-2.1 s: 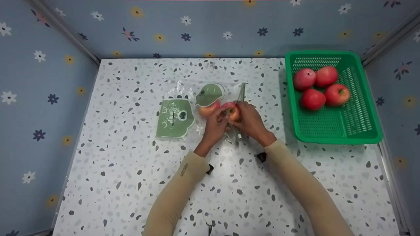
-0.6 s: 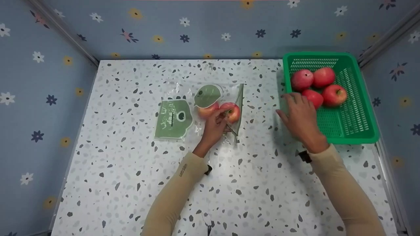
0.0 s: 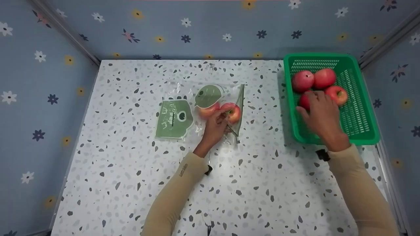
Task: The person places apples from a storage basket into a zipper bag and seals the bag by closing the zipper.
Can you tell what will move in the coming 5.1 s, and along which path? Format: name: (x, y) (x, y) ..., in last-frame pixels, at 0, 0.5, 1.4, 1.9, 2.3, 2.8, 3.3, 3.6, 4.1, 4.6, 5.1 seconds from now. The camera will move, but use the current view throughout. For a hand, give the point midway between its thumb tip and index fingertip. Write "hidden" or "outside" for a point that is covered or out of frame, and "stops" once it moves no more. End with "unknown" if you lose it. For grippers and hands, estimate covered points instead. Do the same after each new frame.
deep red apple: (309, 101) (309, 101) (309, 101) (308, 102) (307, 110) (306, 111) (311, 103) (309, 101) (303, 98) (291, 100) (268, 109)
right hand: (297, 97) (308, 94) (306, 92) (305, 95) (299, 100) (301, 108) (304, 99) (303, 97) (300, 96) (286, 99) (265, 108)

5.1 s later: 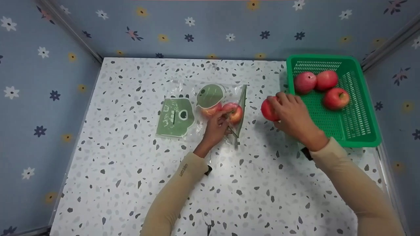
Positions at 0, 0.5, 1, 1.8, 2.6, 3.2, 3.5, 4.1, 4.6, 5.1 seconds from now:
red-orange apple: (211, 108) (211, 108) (211, 108) (211, 108) (196, 103) (194, 101) stops
red-yellow apple: (232, 113) (232, 113) (232, 113) (226, 110) (217, 108) (214, 108) (209, 106) stops
deep red apple: (271, 109) (260, 115) (253, 118) (245, 117) (240, 116) (235, 114) (234, 114) (231, 109) stops
right hand: (267, 109) (256, 113) (248, 115) (238, 114) (233, 111) (230, 110) (229, 110) (230, 106) (230, 104) (244, 107)

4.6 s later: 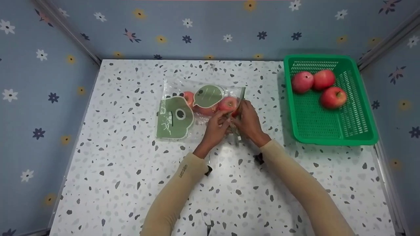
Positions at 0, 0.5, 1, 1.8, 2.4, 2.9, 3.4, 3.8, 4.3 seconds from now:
right hand: (228, 105) (242, 107) (260, 102) (299, 92) (321, 90) (332, 90) (330, 93) (328, 95) (326, 95)

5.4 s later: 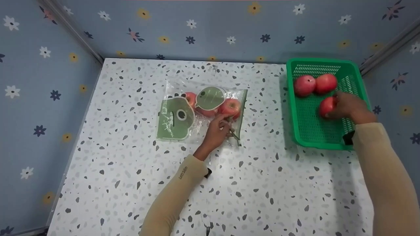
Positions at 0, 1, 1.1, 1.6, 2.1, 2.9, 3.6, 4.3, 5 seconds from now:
red apple with yellow top: (330, 108) (321, 101) (320, 101) (308, 101) (297, 101) (270, 112) (253, 120) (244, 122) (241, 122)
right hand: (324, 105) (317, 99) (315, 98) (304, 98) (294, 99) (266, 111) (248, 118) (239, 120) (234, 117)

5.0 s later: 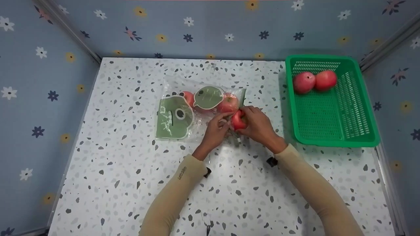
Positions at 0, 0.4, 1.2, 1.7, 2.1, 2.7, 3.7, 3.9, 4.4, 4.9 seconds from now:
red apple with yellow top: (240, 120) (239, 120) (235, 122) (231, 122) (227, 121) stops
right hand: (233, 115) (231, 114) (230, 119) (229, 119) (225, 118) (236, 116) (294, 95) (301, 92) (304, 88) (305, 82)

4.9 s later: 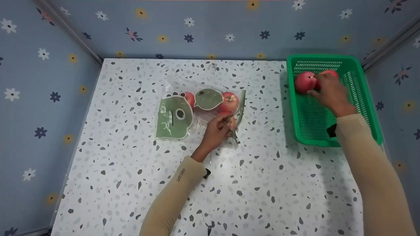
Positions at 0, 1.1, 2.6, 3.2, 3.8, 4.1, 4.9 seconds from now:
pinkish red apple: (305, 83) (304, 86) (310, 87) (301, 89) (283, 98) (273, 105) (253, 118)
right hand: (306, 81) (299, 82) (306, 85) (297, 87) (279, 96) (270, 104) (250, 117)

